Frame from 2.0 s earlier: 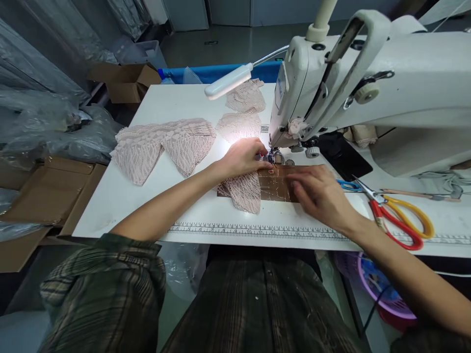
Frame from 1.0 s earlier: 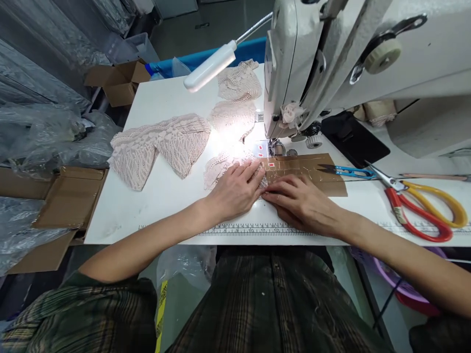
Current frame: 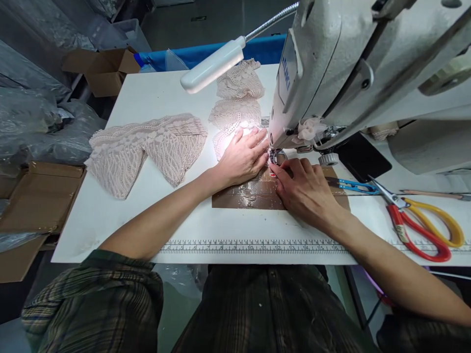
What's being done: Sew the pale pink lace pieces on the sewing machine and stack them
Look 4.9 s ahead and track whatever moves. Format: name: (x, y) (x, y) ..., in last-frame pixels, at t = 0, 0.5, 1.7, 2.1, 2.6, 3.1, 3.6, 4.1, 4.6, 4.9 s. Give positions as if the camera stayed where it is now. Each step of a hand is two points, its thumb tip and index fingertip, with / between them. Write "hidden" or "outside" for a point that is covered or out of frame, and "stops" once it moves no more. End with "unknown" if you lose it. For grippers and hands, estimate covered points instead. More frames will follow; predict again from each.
pale pink lace piece: (230, 143) (233, 144) (231, 144) (230, 144) (225, 148) (238, 162) (240, 165) (238, 168) stops
blue thread snips: (353, 185) (353, 185) (353, 185) (353, 185) (353, 185) (336, 180) (298, 176) (287, 169) (287, 171) (272, 167)
left hand: (267, 156)/(268, 155) (261, 161)/(266, 169) (260, 168)/(265, 173) (260, 161)/(270, 156) (251, 161)/(242, 158) (252, 154)/(252, 158) (248, 151)/(251, 154) (248, 160)/(250, 161) (253, 159)/(249, 165) (252, 154)/(250, 160)
right hand: (281, 182)/(271, 168) (280, 183)/(273, 169) (289, 168)/(289, 175) (298, 168)/(295, 169) (337, 178)/(326, 171) (341, 191)/(339, 184) (293, 181)/(292, 177) (279, 171)/(278, 165) (279, 168)/(276, 169) (272, 164)/(275, 175)

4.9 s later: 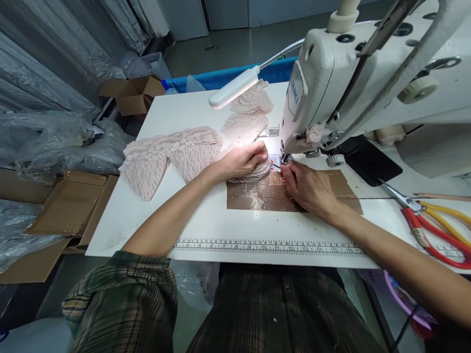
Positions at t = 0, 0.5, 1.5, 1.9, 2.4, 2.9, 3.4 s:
pale pink lace piece: (252, 173) (251, 173) (247, 168) (229, 162) (232, 159) (232, 164) (233, 158)
blue thread snips: (283, 171) (276, 167) (301, 179) (289, 177) (285, 178) stops
left hand: (264, 159)/(262, 164) (264, 158)/(261, 164) (263, 164)/(255, 172) (260, 177)/(252, 186) (258, 173)/(247, 183) (261, 180)/(258, 186) (261, 170)/(259, 176)
right hand: (283, 168)/(286, 179) (274, 166)/(280, 177) (291, 172)/(292, 182) (283, 177)/(289, 180) (278, 179)/(285, 180) stops

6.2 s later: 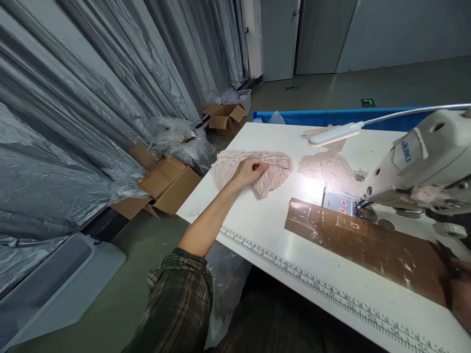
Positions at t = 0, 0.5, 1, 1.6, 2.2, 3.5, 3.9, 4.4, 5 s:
pale pink lace piece: (266, 175) (252, 170) (254, 171) (251, 166) hidden hidden hidden hidden hidden
pale pink lace piece: hidden hidden hidden (267, 188) (320, 242) (360, 252) (345, 247) (323, 240) (320, 236)
left hand: (264, 164)/(261, 172) (224, 158)/(226, 159) (228, 155)/(228, 161) (268, 190)/(261, 191) (267, 172)/(264, 167) (329, 244)/(332, 233) (346, 249)/(336, 220) (322, 228)/(316, 205) (325, 219)/(311, 199)

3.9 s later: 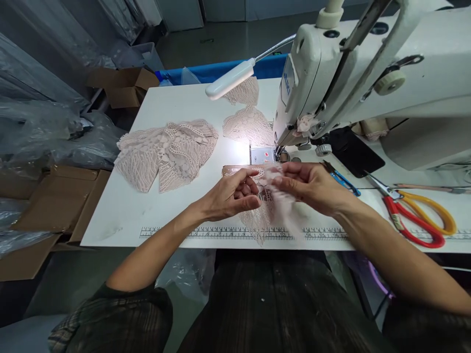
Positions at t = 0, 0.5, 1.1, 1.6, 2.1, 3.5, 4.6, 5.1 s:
pale pink lace piece: (269, 198) (258, 197) (255, 194) (252, 191) (254, 192) (256, 195) stops
left hand: (266, 201)/(261, 176) (252, 187)/(245, 168) (253, 178)/(241, 163) (252, 186)/(244, 164) (254, 187)/(244, 165) (253, 186)/(242, 161) (250, 183)/(254, 174) (251, 184)/(253, 174)
right hand: (275, 179)/(270, 177) (282, 183)/(270, 176) (286, 186)/(273, 181) (284, 175)/(268, 168) (289, 184)/(270, 182) (283, 179)/(267, 170) (284, 178)/(267, 172) (291, 190)/(273, 190)

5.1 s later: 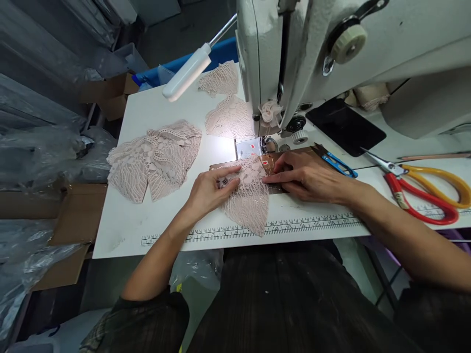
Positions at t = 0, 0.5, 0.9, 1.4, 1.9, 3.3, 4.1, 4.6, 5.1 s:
pale pink lace piece: (247, 193) (249, 195) (251, 198) (251, 191) (250, 189) (253, 176) (247, 165) (242, 160) (240, 159)
left hand: (238, 181)/(240, 170) (243, 173)/(242, 167) (259, 180)/(260, 169) (257, 166)/(262, 156) (258, 169)/(263, 156) (260, 173)/(262, 161) (245, 141)/(245, 139) (257, 187)/(255, 185) (255, 178)/(251, 185)
right hand: (279, 182)/(262, 184) (278, 183)/(261, 187) (279, 182)/(262, 186) (278, 175)/(263, 173) (277, 174)/(262, 171) (275, 169)/(264, 161) (276, 168)/(263, 159) (285, 159)/(275, 157) (264, 195)/(266, 184)

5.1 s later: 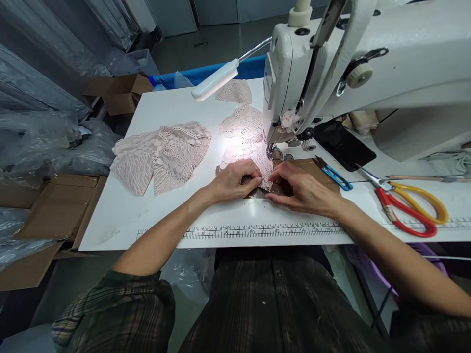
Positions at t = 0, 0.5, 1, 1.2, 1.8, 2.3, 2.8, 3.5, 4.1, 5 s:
pale pink lace piece: (249, 162) (249, 161) (256, 170) (252, 161) (250, 161) (251, 162) (248, 159) (246, 153) stops
left hand: (261, 181)/(256, 187) (262, 175)/(257, 181) (256, 166)/(259, 166) (258, 176)/(264, 175) (264, 190)/(265, 191) (265, 191)/(265, 192) (262, 187)/(266, 193) (265, 177)/(267, 178) (266, 175)/(267, 177) (267, 182)/(268, 180)
right hand: (269, 197)/(270, 187) (267, 187)/(270, 186) (276, 187)/(265, 179) (278, 199)/(261, 192) (282, 176)/(267, 171) (283, 178)/(265, 175) (283, 179)/(267, 178) (280, 173)/(267, 165) (287, 173)/(270, 165) (284, 176)/(265, 172)

